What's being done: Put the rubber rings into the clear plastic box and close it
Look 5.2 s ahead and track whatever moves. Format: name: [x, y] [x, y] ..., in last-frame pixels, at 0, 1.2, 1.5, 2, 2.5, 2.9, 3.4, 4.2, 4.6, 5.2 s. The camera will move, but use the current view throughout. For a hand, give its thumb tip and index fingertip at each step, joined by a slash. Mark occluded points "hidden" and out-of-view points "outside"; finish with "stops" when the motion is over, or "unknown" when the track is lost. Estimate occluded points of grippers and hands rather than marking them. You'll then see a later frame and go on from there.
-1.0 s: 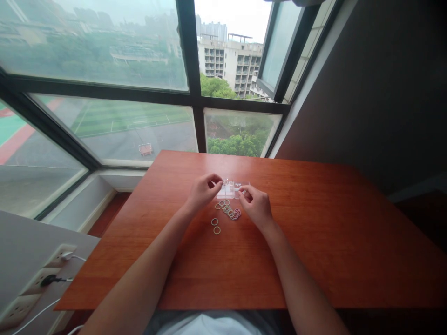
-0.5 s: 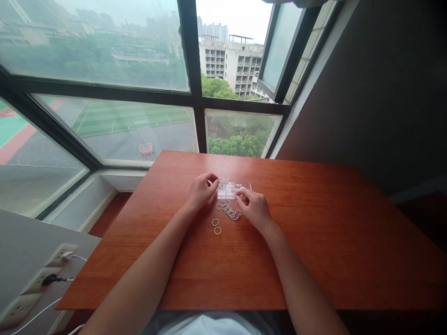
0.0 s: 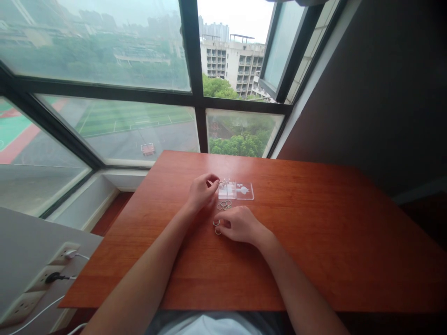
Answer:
pale pink rubber ring: [216, 223] [241, 233] [241, 233] [241, 233] [241, 233] [241, 233] [241, 229] [243, 194] stops
pale pink rubber ring: [218, 231] [240, 241] stops
pale pink rubber ring: hidden [237, 214] [238, 201] [237, 197] [227, 184] hidden hidden hidden hidden hidden
left hand: [218, 181]/[219, 183] [221, 185]/[223, 186] [223, 185]/[224, 186] [234, 196]/[235, 198] [226, 184]/[226, 184] [228, 184]/[227, 183] [222, 184]/[222, 184] [234, 189]/[234, 191] [240, 197]/[240, 198] [239, 198]/[238, 200]
right hand: [220, 227]/[216, 226] [241, 214]/[238, 216] [242, 204]/[239, 205] [242, 199]/[239, 198] [243, 201]/[240, 202] [242, 210]/[238, 212] [245, 227]/[241, 229] [246, 196]/[244, 196] stops

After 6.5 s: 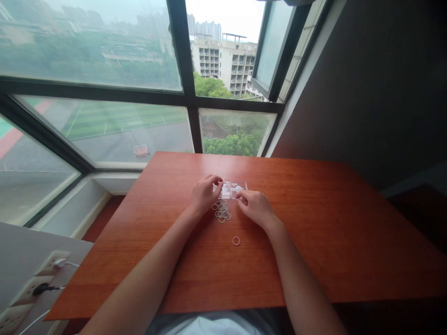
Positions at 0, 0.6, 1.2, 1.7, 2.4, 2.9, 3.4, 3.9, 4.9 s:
pale pink rubber ring: [236, 241] [236, 241] [238, 230] [221, 181] hidden hidden hidden hidden hidden
pale rubber ring: hidden hidden hidden hidden hidden [228, 210] [226, 213] [230, 199] [225, 183]
left hand: [222, 184]/[222, 184] [233, 238]/[234, 241] [233, 227]/[231, 234] [220, 182]/[221, 183] [220, 181]/[222, 181] [211, 182]/[212, 181] [212, 183]/[213, 183] [214, 184]/[216, 185] [223, 183]/[224, 182]
right hand: [240, 200]/[237, 201] [241, 201]/[238, 200] [241, 201]/[238, 200] [239, 202]/[236, 202] [238, 202]/[235, 202] [230, 213]/[229, 213] [230, 216]/[228, 215] [233, 201]/[232, 201] [235, 198]/[233, 197]

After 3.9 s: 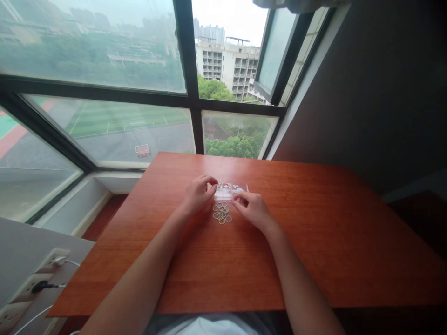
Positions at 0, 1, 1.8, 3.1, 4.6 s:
pale rubber ring: [231, 200] [226, 184] [223, 184] hidden hidden
left hand: [215, 186]/[217, 186] [225, 184]/[226, 183] [223, 184]/[224, 183] [215, 187]/[217, 186] [215, 189]/[218, 188]
right hand: [234, 203]/[233, 203] [236, 199]/[234, 199] [235, 201]/[234, 200] [234, 208]/[231, 209] [238, 213]/[233, 213]

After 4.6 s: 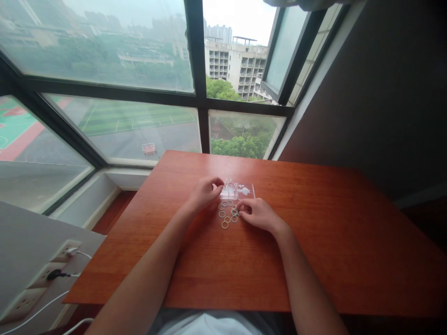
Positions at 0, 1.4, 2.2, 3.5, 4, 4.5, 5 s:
pale blue rubber ring: [238, 211] [240, 199] [223, 188] hidden hidden hidden hidden
pale blue rubber ring: hidden hidden [234, 207] [236, 201] [239, 194] [227, 189] [224, 191]
left hand: [220, 188]/[224, 187] [238, 201]/[240, 203] [222, 187]/[223, 187] [225, 188]/[225, 189] [238, 196]/[237, 198] [227, 188]/[227, 190] [222, 189]/[224, 189]
right hand: [243, 213]/[238, 212] [242, 201]/[241, 200] [245, 203]/[242, 204] [238, 202]/[236, 202] [242, 196]/[241, 196] [242, 196]/[241, 197] [242, 198]/[240, 199]

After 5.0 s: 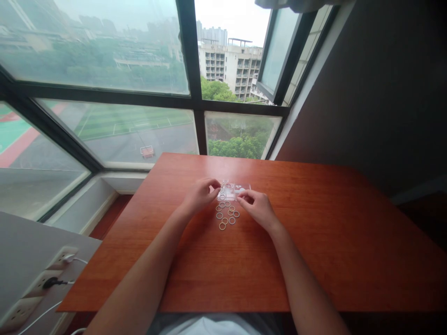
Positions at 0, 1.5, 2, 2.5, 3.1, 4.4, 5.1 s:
pale blue rubber ring: [236, 214] [237, 203] [236, 199] [219, 188] hidden hidden hidden
pale blue rubber ring: [232, 221] [232, 221] [232, 221] [232, 221] [232, 221] [233, 210] [236, 200]
left hand: [218, 190]/[220, 190] [227, 194]/[228, 195] [235, 200]/[235, 203] [216, 188]/[217, 190] [217, 189]/[219, 188] [220, 190]/[222, 190] [234, 201]/[235, 203]
right hand: [238, 199]/[237, 200] [240, 202]/[240, 204] [239, 199]/[239, 199] [241, 199]/[239, 199] [240, 201]/[237, 198] [236, 210]/[235, 211] [239, 199]/[238, 200]

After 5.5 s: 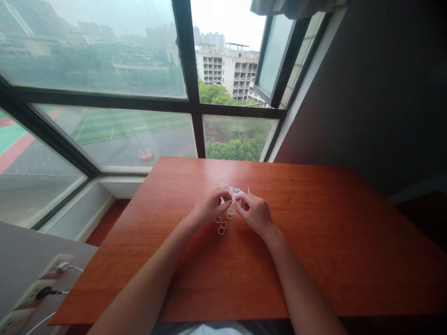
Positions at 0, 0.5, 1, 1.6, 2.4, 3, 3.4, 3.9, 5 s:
pale blue rubber ring: [233, 202] [219, 194] hidden hidden hidden hidden hidden hidden hidden
pale blue rubber ring: [218, 220] [218, 220] [218, 220] [218, 219] [222, 219] [233, 201] stops
left hand: [230, 203]/[231, 205] [217, 193]/[218, 194] [215, 191]/[216, 192] [215, 191]/[217, 192] [215, 190]/[217, 191] [233, 203]/[233, 204] stops
right hand: [238, 203]/[236, 202] [240, 201]/[238, 201] [227, 213]/[225, 213] [222, 219]/[221, 218] [227, 218]/[220, 219] [235, 203]/[233, 202] stops

